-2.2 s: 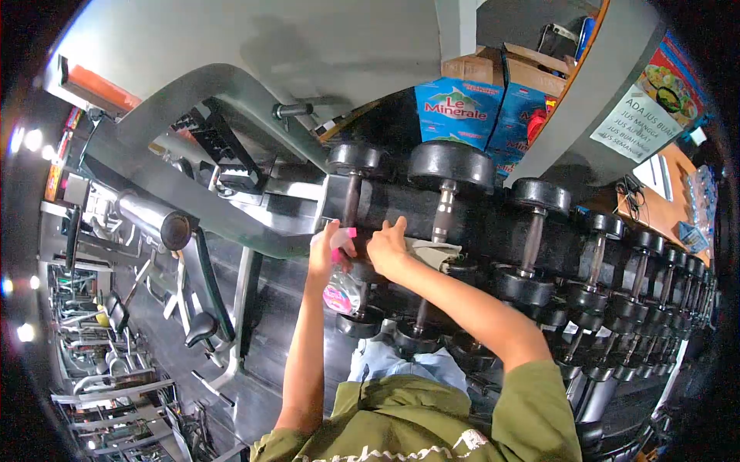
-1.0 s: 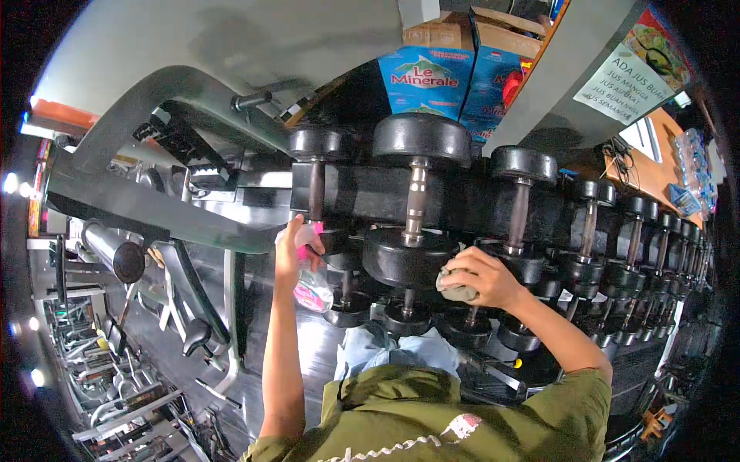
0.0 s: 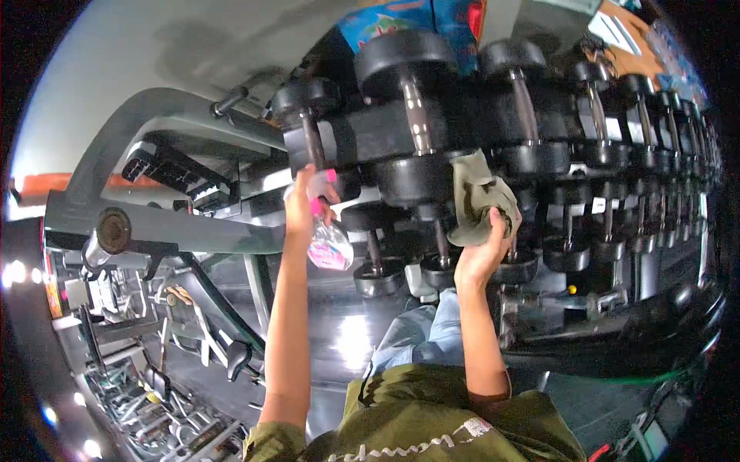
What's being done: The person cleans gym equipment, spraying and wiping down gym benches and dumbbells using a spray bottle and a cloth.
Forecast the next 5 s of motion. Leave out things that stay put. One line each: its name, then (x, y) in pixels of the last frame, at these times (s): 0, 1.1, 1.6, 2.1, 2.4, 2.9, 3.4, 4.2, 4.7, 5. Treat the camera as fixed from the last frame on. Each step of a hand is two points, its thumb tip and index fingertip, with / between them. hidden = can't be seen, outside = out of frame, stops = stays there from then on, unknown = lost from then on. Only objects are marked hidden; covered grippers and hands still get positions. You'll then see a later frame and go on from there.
clear spray bottle with pink nozzle: (327, 234) (329, 234) (330, 234) (328, 233) (329, 233) (338, 191) (350, 174) (347, 171) (344, 171) (343, 176)
grey-green cleaning cloth: (479, 200) (416, 219) (442, 220) (453, 210) (415, 224) (458, 115) (447, 144) (453, 136) (441, 144) (391, 149)
left hand: (306, 162)/(329, 180) (309, 160)/(326, 187) (309, 159)/(325, 187) (308, 159)/(325, 187) (309, 163)/(329, 186) (337, 151)/(349, 161) (336, 158)/(349, 164) (333, 152)/(348, 162) (331, 146)/(343, 158) (328, 146)/(343, 159)
right hand: (496, 209)/(505, 195) (410, 212)/(435, 209) (422, 211)/(448, 210) (450, 203)/(466, 201) (419, 217)/(445, 195) (450, 132)/(444, 122) (448, 146)/(452, 143) (386, 155)/(390, 155) (386, 159)/(384, 157) (394, 152)/(403, 150)

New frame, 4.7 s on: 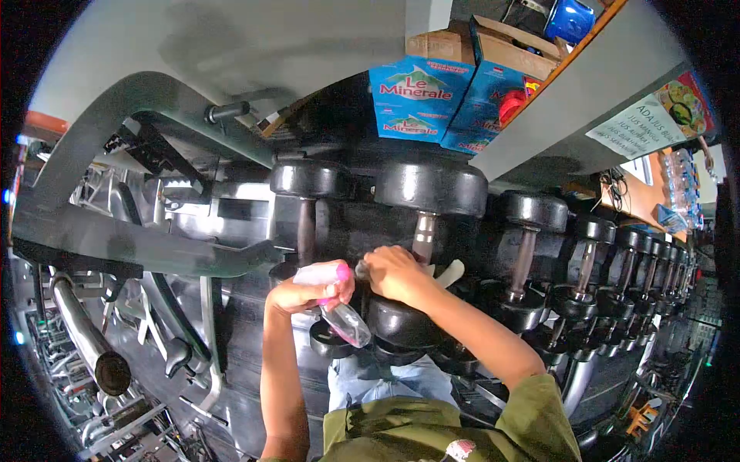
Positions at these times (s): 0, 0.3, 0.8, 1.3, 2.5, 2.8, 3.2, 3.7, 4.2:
clear spray bottle with pink nozzle: (340, 313) (337, 314) (328, 323) (348, 308) (328, 318) (325, 320) stops
grey-green cleaning cloth: (434, 274) (387, 281) (468, 274) (455, 244) (399, 239) (418, 253) (378, 240) (420, 217) (437, 229)
left hand: (333, 286)/(340, 289) (330, 283)/(339, 287) (372, 265)/(370, 284) (396, 240)/(384, 270) (327, 256)/(342, 284) stops
right hand: (376, 273)/(375, 267) (390, 289)/(397, 284) (465, 275)/(470, 254) (452, 258)/(457, 227) (411, 262)/(397, 232) (402, 274)/(394, 259) (392, 269)/(374, 255) (381, 226)/(386, 217) (444, 239)/(430, 237)

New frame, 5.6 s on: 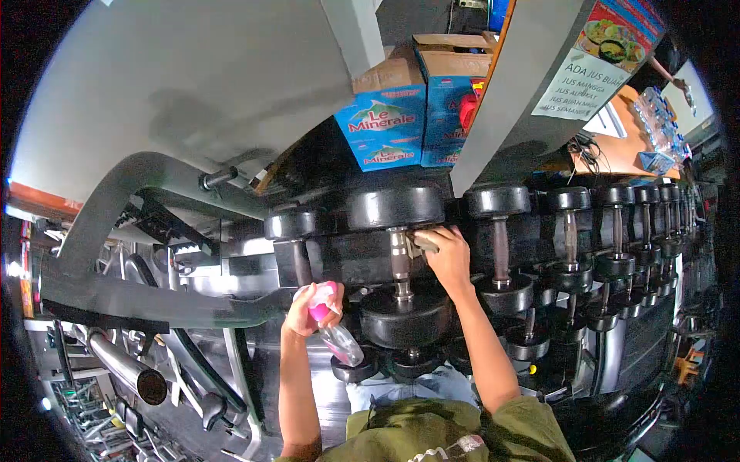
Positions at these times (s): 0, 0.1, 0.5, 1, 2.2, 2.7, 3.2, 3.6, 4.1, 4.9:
clear spray bottle with pink nozzle: (333, 333) (335, 332) (331, 323) (306, 253) (290, 247) (289, 245) (288, 241) (288, 236) (295, 235) (300, 226)
grey-green cleaning cloth: (423, 244) (427, 243) (442, 214) (445, 219) (363, 205) (388, 193) (377, 186) (339, 217) (396, 165) (401, 181)
left hand: (307, 277)/(326, 304) (308, 277)/(326, 303) (305, 269)/(325, 291) (291, 199)/(309, 220) (293, 197)/(303, 214) (291, 197)/(301, 216) (290, 197)/(300, 218) (290, 196)/(301, 214) stops
right hand: (428, 245)/(419, 229) (430, 249)/(423, 228) (445, 204)/(455, 186) (450, 198)/(453, 193) (374, 203)/(361, 188) (346, 212)/(348, 213) (345, 213)/(344, 206) (347, 216)/(345, 208) (389, 168)/(380, 152) (399, 182)/(404, 172)

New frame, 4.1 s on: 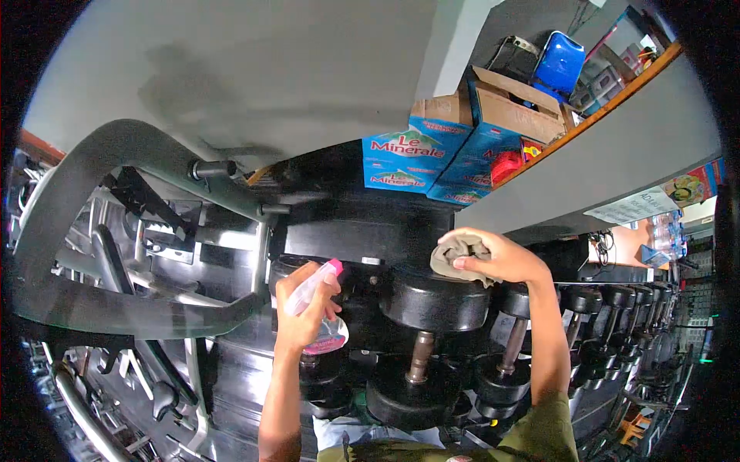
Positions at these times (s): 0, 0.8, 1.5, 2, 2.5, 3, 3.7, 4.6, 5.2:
clear spray bottle with pink nozzle: (323, 316) (332, 310) (333, 313) (338, 317) (329, 322) (324, 406) outside (313, 436) (293, 411)
grey-green cleaning cloth: (461, 259) (442, 254) (446, 253) (458, 257) (484, 255) (504, 375) (362, 441) (353, 446) (329, 416)
left hand: (328, 275)/(334, 285) (331, 272)/(333, 282) (332, 272)/(334, 282) (332, 269)/(331, 284) (323, 269)/(326, 267) (343, 379)/(345, 372) (313, 459)/(312, 461) (308, 425)/(314, 426) (296, 402)/(296, 399)
right hand: (455, 262)/(445, 233) (443, 258)/(445, 241) (446, 257)/(447, 243) (461, 275)/(441, 258) (471, 260)/(463, 248) (507, 376)/(506, 341) (354, 446)/(351, 432) (354, 448)/(360, 437) (330, 419)/(327, 414)

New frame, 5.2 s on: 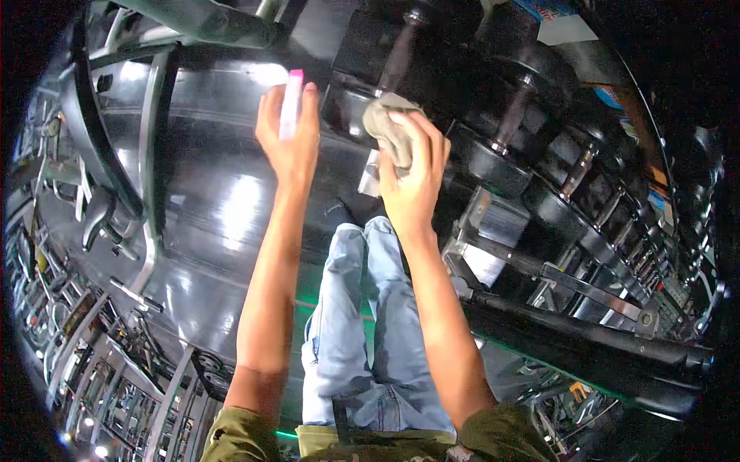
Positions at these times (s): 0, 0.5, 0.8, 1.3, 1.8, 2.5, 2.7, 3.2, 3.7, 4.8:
clear spray bottle with pink nozzle: (290, 121) (310, 103) (313, 93) (312, 96) (308, 96) (246, 206) (235, 206) (245, 203) (253, 143) (342, 69)
grey-green cleaning cloth: (391, 129) (430, 143) (425, 145) (424, 149) (379, 128) (320, 95) (315, 100) (320, 94) (410, 170) (349, 142)
left hand: (311, 84)/(307, 92) (342, 63)/(327, 57) (338, 68)/(327, 59) (343, 71)/(328, 59) (335, 72)/(321, 60) (251, 180)/(255, 182) (242, 190)/(246, 192) (257, 191)/(258, 191) (283, 119)/(274, 120) (381, 62)/(373, 49)
right hand: (384, 146)/(395, 113) (430, 135)/(445, 132) (426, 139)/(416, 131) (421, 142)/(415, 146) (380, 150)/(375, 119) (324, 101)/(325, 91) (323, 110)/(314, 95) (327, 102)/(327, 90) (401, 166)/(435, 155) (388, 141)/(392, 129)

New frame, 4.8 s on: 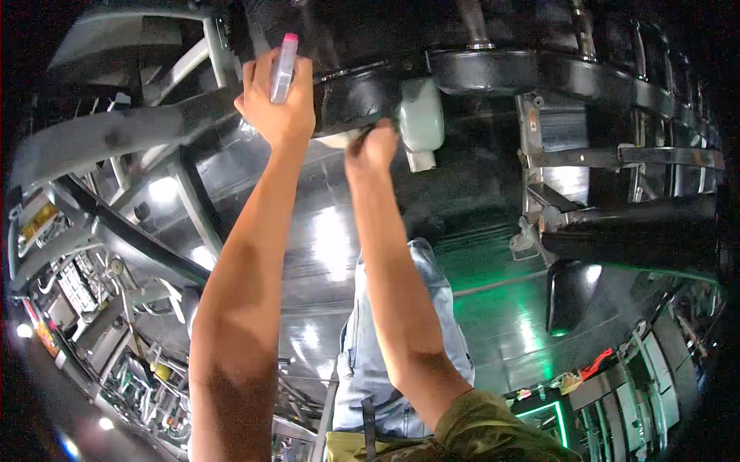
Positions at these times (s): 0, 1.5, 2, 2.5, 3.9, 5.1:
clear spray bottle with pink nozzle: (272, 88) (277, 85) (281, 86) (273, 93) (269, 112) (272, 102)
grey-green cleaning cloth: (347, 137) (369, 142) (372, 57) (369, 62) (365, 64) (361, 14)
left hand: (297, 57)/(283, 53) (311, 61)/(296, 52) (311, 65)/(295, 54) (299, 61)/(279, 56) (265, 79)/(264, 97) (276, 81)/(268, 87)
right hand: (381, 113)/(377, 101) (399, 116)/(404, 108) (359, 57)/(378, 43) (362, 64)/(374, 59) (284, 80)/(295, 80) (334, 7)/(363, 0)

